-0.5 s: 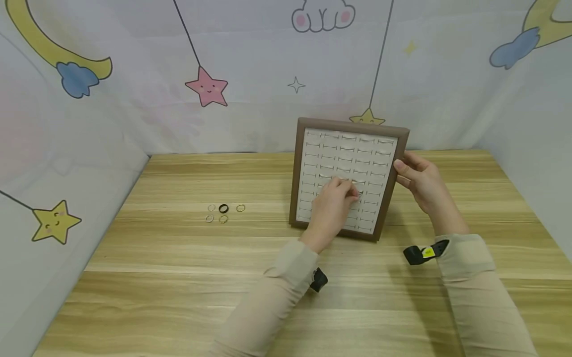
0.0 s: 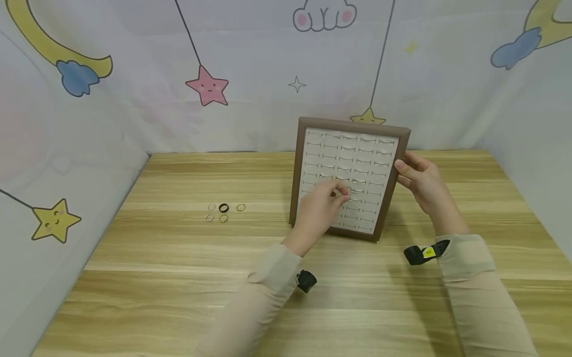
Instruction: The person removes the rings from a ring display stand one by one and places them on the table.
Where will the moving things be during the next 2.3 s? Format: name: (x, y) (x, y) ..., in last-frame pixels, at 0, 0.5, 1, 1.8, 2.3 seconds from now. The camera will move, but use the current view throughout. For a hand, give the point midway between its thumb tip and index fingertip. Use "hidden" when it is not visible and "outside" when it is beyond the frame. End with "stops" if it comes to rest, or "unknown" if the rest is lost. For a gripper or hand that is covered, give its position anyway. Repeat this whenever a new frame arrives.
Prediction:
thin dark ring: (349, 194) (303, 188) (263, 198) hidden hidden
left hand: (342, 196) (300, 189) (262, 198) (237, 215) (238, 217)

